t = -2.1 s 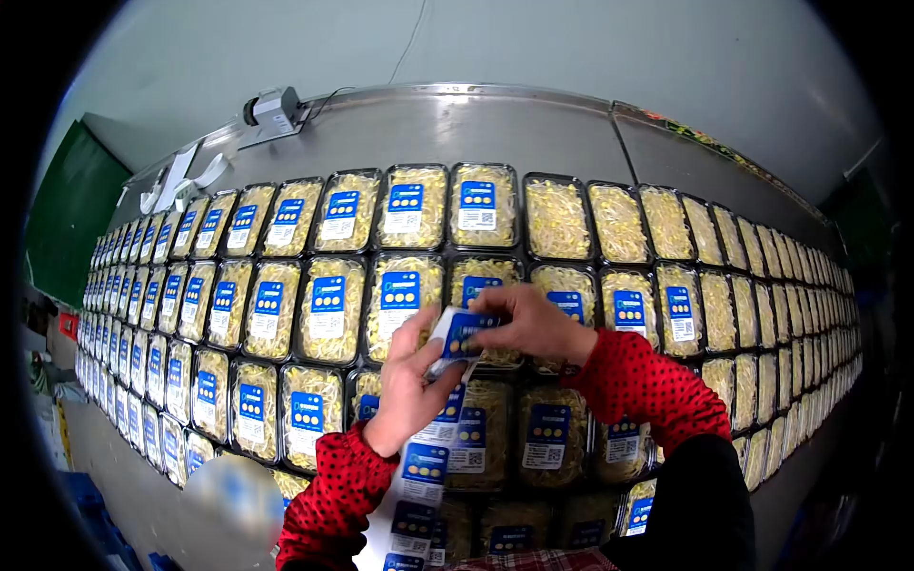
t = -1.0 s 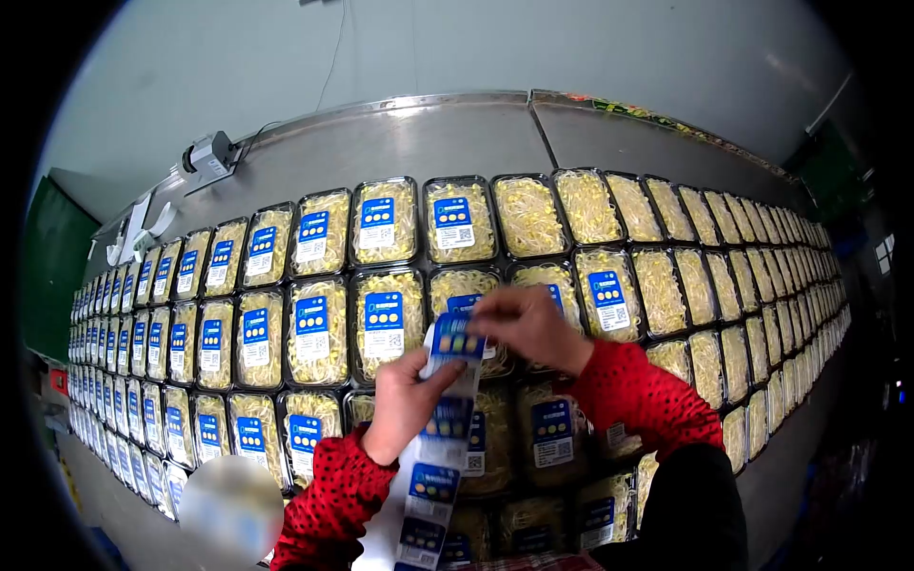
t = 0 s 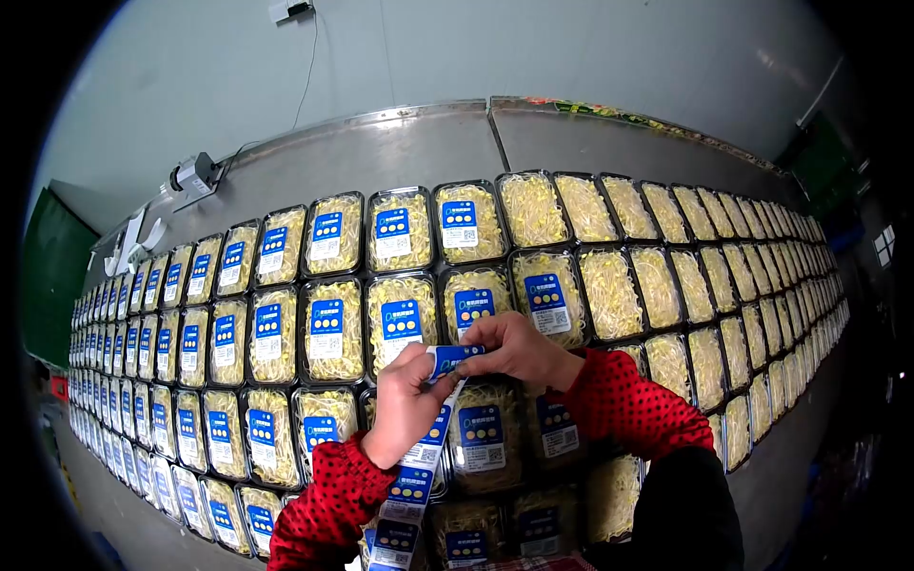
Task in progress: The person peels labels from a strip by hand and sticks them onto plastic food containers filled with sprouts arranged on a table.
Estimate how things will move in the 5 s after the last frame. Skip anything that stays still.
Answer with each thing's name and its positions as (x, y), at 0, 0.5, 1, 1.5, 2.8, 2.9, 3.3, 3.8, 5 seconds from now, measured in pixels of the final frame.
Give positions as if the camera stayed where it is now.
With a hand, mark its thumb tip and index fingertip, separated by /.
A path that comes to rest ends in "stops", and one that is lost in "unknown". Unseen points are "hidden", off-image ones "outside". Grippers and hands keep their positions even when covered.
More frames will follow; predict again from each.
strip of blue and white labels: (417, 457) (460, 432) (480, 487) (652, 551) (695, 510) (700, 508) (684, 519) (677, 521) (663, 547)
blue and white label: (454, 360) (528, 203) (528, 210) stops
blue and white label: hidden hidden (502, 415) (600, 280) (605, 294) stops
blue and white label: hidden hidden hidden hidden hidden hidden (675, 497) (669, 496) (615, 402)
left hand: (457, 374)/(453, 364) (464, 401)/(465, 393) (504, 438)/(504, 421) outside (689, 525)/(698, 508) (685, 535)/(702, 511) (675, 528)/(677, 522) (675, 529)/(678, 526) (675, 541)/(668, 536)
right hand: (462, 370)/(459, 356) (517, 202)/(528, 177) (523, 418)/(514, 401) (602, 283)/(605, 259) (710, 497)/(679, 487) (711, 502)/(686, 495) (701, 516)/(697, 503) (694, 518)/(673, 514) (673, 535)/(664, 530)

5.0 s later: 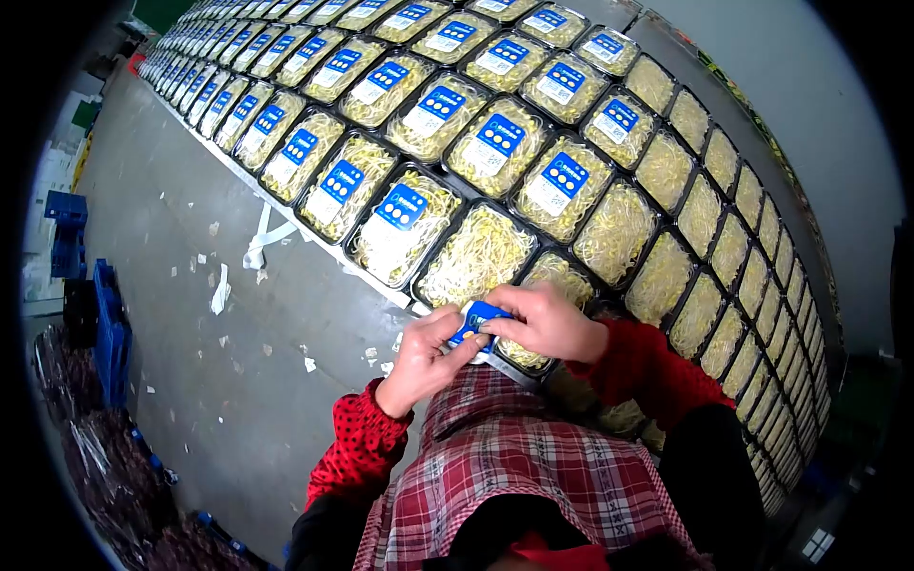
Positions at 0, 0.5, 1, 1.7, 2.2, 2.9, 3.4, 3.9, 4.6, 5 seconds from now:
strip of blue and white labels: (466, 334) (445, 363) (494, 407) (544, 385) (585, 343) (629, 271) (625, 259) (655, 196) (624, 180) (631, 193)
blue and white label: (483, 321) (469, 262) (466, 262) (466, 262) (466, 262) (466, 262) hidden hidden hidden hidden
blue and white label: hidden (452, 344) (519, 383) (551, 305) (551, 305) hidden hidden hidden hidden hidden
blue and white label: hidden hidden hidden (567, 379) (631, 237) (653, 212) hidden hidden hidden hidden
blue and white label: hidden hidden hidden hidden (585, 321) (667, 168) stops
blue and white label: hidden hidden hidden hidden hidden (629, 249) (654, 213) (689, 117) stops
blue and white label: hidden hidden hidden hidden hidden hidden hidden (669, 158) (654, 76) (651, 82)
left hand: (483, 344)/(483, 327) (439, 378)/(440, 369) (499, 407)/(495, 396) (543, 393)/(543, 380) (578, 353)/(578, 340) (627, 276)/(623, 273) (657, 224)/(654, 216) (668, 170)/(666, 165) (642, 143)/(637, 143) (659, 158)/(659, 148)
right hand: (487, 328)/(485, 310) (478, 261)/(498, 233) (540, 363)/(546, 352) (561, 375)/(567, 360) (624, 230)/(645, 198) (668, 164)/(682, 149) (674, 211)/(676, 203) (689, 114)/(703, 99) (656, 68)/(666, 62) (675, 144)/(669, 137)

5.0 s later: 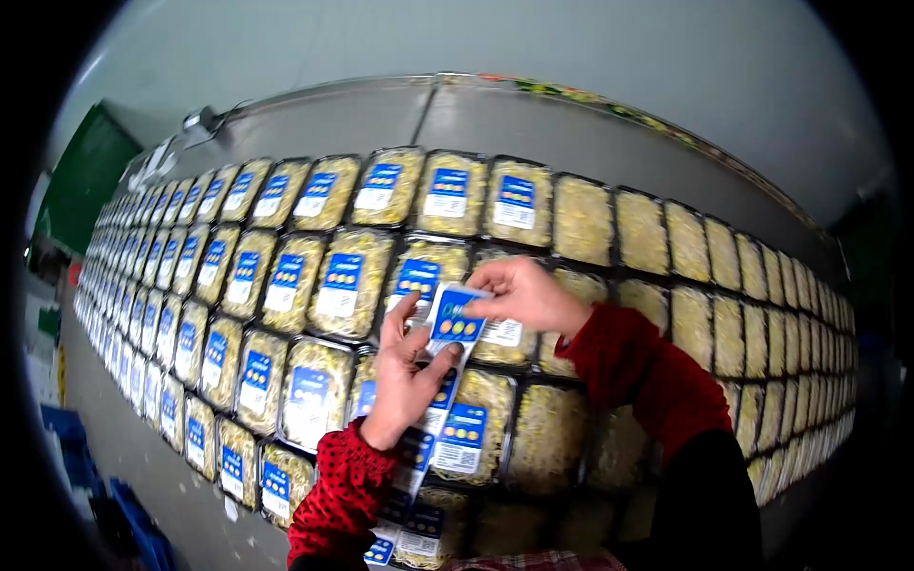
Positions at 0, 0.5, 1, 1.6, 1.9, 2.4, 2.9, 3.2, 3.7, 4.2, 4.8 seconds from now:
strip of blue and white labels: (424, 425) (511, 425) (533, 427) (521, 493) (525, 495) (522, 553) outside outside outside outside outside
blue and white label: (458, 320) (535, 343) (581, 222) stops
blue and white label: hidden hidden hidden (556, 401) (576, 323) stops
blue and white label: hidden hidden hidden hidden (535, 441) (552, 508) (546, 433) stops
blue and white label: hidden hidden hidden hidden hidden hidden (522, 559) (499, 562) (493, 537) stops
blue and white label: hidden hidden hidden hidden hidden hidden hidden outside outside (580, 547) (589, 548)
blue and white label: hidden hidden hidden hidden hidden hidden hidden hidden hidden outside (639, 494)
left hand: (452, 346)/(447, 330) (540, 340)/(533, 339) (548, 378)/(544, 371) (552, 436)/(533, 441) (537, 468)/(518, 474) (528, 555)/(521, 551) outside outside outside outside outside
right hand: (466, 312)/(461, 298) (568, 299)/(553, 288) (574, 222)/(587, 198) (582, 379)/(589, 375) (576, 338)/(593, 290) (567, 490)/(571, 487) outside/(531, 563) outside/(511, 563) outside (584, 548)/(598, 513) (663, 491)/(666, 479)

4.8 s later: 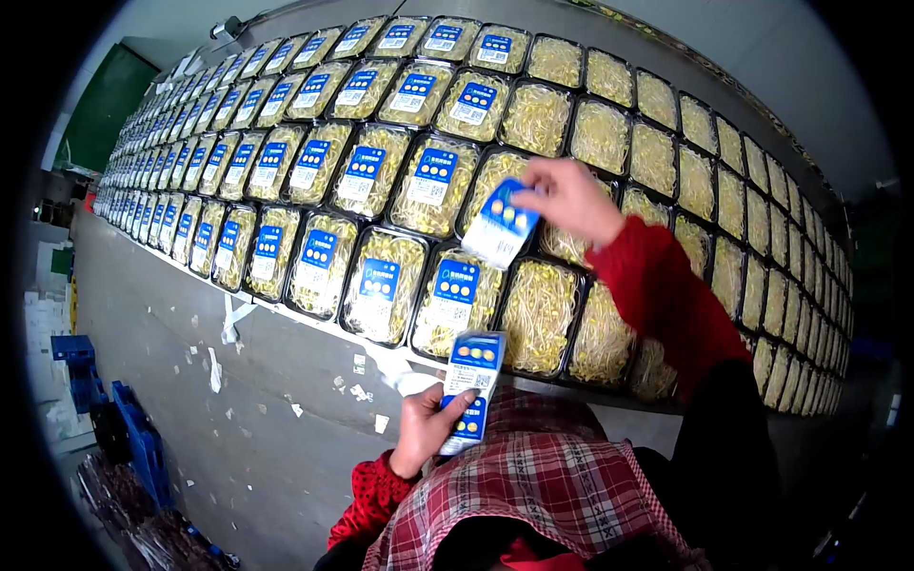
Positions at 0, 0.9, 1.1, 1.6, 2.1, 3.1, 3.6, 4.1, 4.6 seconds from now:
strip of blue and white labels: (468, 390) (500, 262) (506, 207) (511, 184) (520, 161) (553, 196) (559, 225) (549, 302) (546, 344)
blue and white label: (501, 223) (509, 179) hidden hidden hidden hidden hidden hidden hidden
blue and white label: hidden hidden (515, 174) (544, 95) (551, 61) stops
blue and white label: hidden hidden hidden hidden (533, 125) (608, 77) stops
blue and white label: hidden hidden hidden hidden hidden (583, 158) (602, 131) stops
blue and white label: hidden hidden hidden hidden hidden hidden (570, 196) (579, 237) (576, 216)
left hand: (471, 395)/(470, 395) (504, 247)/(502, 244) (504, 204)/(499, 197) (531, 152)/(525, 153) (529, 127)/(531, 123) (579, 156)/(575, 146) (566, 210)/(550, 212) (558, 306)/(556, 300) (550, 356)/(549, 342)
right hand: (515, 202)/(523, 196) (536, 110)/(543, 92) (529, 119)/(538, 88) (555, 75)/(557, 77) (550, 94)/(545, 90) (594, 145)/(592, 142) (603, 128)/(611, 98) (593, 213)/(596, 211) (568, 333)/(563, 320)

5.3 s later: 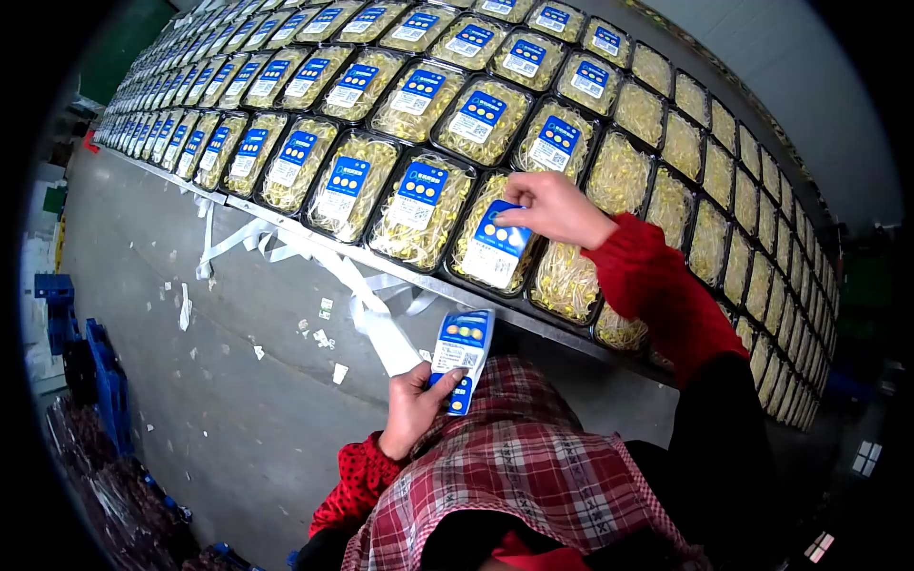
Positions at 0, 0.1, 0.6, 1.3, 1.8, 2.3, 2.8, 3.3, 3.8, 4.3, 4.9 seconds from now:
strip of blue and white labels: (460, 360) (469, 356) (515, 382) (550, 371) (587, 318) (629, 247) (636, 207) (637, 190) (645, 147) (668, 154) (669, 167)
blue and white label: hidden (475, 338) (532, 359) (578, 269) (603, 252) hidden hidden hidden hidden hidden hidden
blue and white label: hidden hidden hidden (546, 353) (621, 242) (610, 183) (610, 183) hidden hidden hidden hidden
blue and white label: hidden hidden hidden hidden hidden (634, 235) (641, 106) stops
blue and white label: hidden hidden hidden hidden hidden hidden hidden (655, 147) (651, 68) stops
blue and white label: hidden hidden hidden hidden hidden hidden hidden hidden hidden (677, 131) (692, 95)
left hand: (456, 372)/(455, 374) (462, 372)/(461, 373) (512, 398)/(513, 381) (544, 393)/(544, 382) (588, 337)/(577, 342) (632, 256)/(631, 241) (642, 193)/(635, 197) (655, 161)/(652, 152) (644, 135)/(641, 127) (689, 137)/(684, 127) (672, 144)/(667, 143)
right hand: (502, 221)/(515, 208) (493, 229)/(507, 202) (529, 361)/(531, 337) (581, 278)/(596, 236) (648, 212)/(646, 209) (644, 223)/(638, 217) (644, 101)/(648, 91) (658, 145)/(661, 141) (645, 69)/(654, 57) (681, 124)/(679, 121) (689, 93)/(694, 79)

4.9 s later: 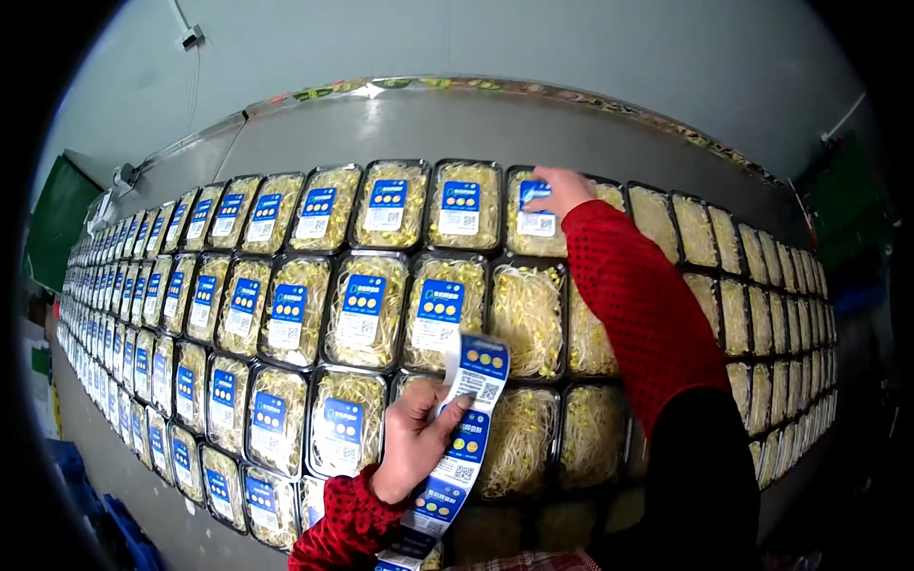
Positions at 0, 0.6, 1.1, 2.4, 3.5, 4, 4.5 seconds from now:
strip of blue and white labels: (457, 450) (448, 498) (457, 513) outside outside outside outside
blue and white label: hidden (487, 423) (518, 321) stops
blue and white label: hidden hidden (479, 453) (505, 456) stops
blue and white label: hidden hidden hidden outside (486, 554) stops
blue and white label: hidden hidden hidden outside outside (560, 558) (560, 558)
blue and white label: hidden hidden hidden hidden outside outside (617, 562)
left hand: (464, 402)/(459, 396) (481, 441)/(465, 443) (464, 492)/(446, 495) outside outside outside outside
right hand: (528, 208)/(533, 177) (494, 418)/(498, 408) (490, 436)/(490, 404) outside outside outside (626, 540)/(625, 538)

